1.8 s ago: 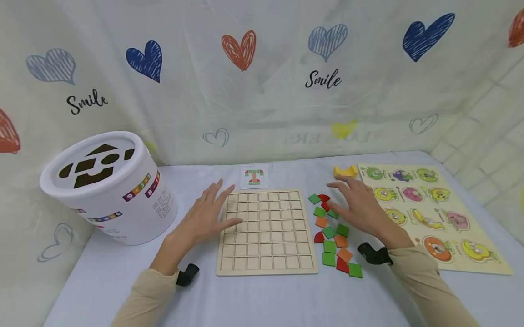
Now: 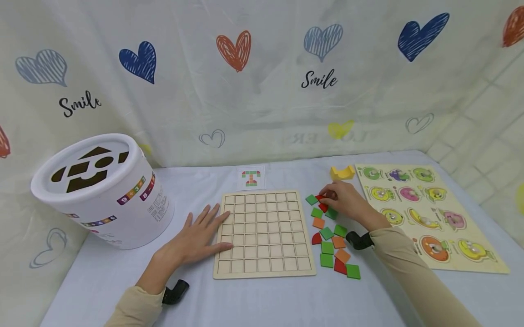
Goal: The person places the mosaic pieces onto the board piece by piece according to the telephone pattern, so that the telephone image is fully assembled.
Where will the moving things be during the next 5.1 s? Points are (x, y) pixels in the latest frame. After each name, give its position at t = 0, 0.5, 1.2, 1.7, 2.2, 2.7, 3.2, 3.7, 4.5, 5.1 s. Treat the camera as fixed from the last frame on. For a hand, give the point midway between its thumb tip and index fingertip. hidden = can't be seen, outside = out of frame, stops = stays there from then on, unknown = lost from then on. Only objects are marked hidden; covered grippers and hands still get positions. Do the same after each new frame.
red quarter-circle mosaic piece: (321, 197) (320, 197) (323, 196) (318, 192) (298, 197) (284, 206) stops
right hand: (327, 199) (327, 199) (327, 200) (321, 196) (301, 201) (289, 205) (287, 205) (287, 205) (293, 209) (337, 215)

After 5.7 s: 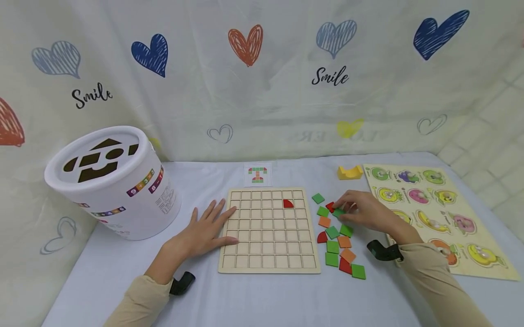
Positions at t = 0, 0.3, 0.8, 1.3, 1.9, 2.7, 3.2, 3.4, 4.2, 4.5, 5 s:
green square mosaic piece: (338, 213) (339, 213) (343, 216) (344, 217) (316, 207) (278, 201) stops
right hand: (343, 215) (345, 215) (348, 217) (348, 218) (323, 207) (283, 201) stops

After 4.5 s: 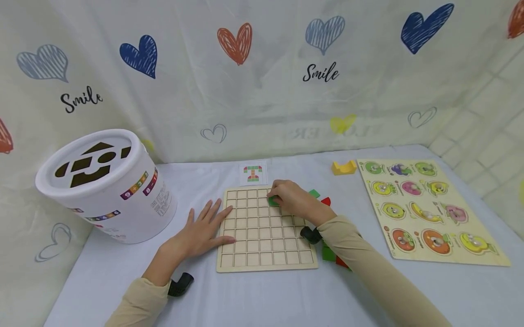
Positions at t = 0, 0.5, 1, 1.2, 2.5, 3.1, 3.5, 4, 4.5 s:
right hand: (277, 200) (278, 202) (304, 191) (319, 191) (321, 198) (322, 194) (323, 194) (323, 193) (311, 190)

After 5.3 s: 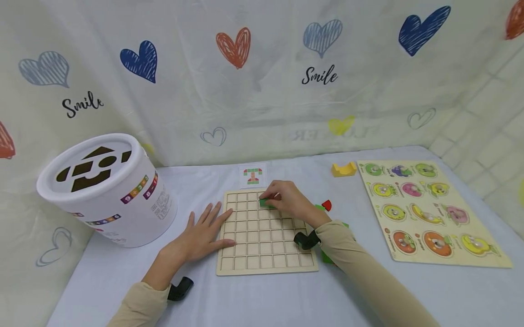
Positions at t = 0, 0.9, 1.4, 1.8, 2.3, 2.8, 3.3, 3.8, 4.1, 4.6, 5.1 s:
green square mosaic piece: (329, 230) (329, 230) (329, 230) (329, 230) (329, 230) (329, 230) (329, 230) (328, 229) (328, 228) (329, 226) (319, 219)
right hand: (269, 203) (268, 204) (267, 202) (266, 203) (269, 204) (310, 207) (336, 230) (333, 235) (331, 235) (333, 233) (325, 223)

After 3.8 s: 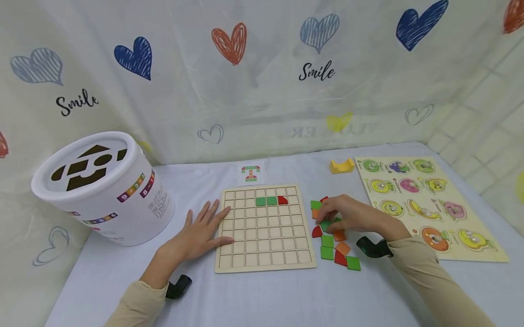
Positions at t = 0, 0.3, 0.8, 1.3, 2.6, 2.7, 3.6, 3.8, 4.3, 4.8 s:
green square mosaic piece: (326, 225) (326, 225) (327, 223) (317, 216) (250, 203) stops
right hand: (330, 232) (329, 231) (331, 229) (322, 220) (254, 201) (255, 201) (254, 202) (254, 203) (256, 205) (274, 205)

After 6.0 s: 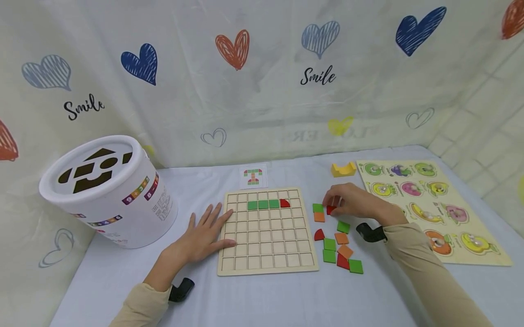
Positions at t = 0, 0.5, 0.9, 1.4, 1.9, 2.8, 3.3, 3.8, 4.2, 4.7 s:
red quarter-circle mosaic piece: (331, 209) (330, 210) (330, 209) (335, 206) (323, 202) (242, 204) stops
right hand: (334, 212) (336, 211) (337, 212) (337, 214) (324, 206) (249, 205) (247, 206) stops

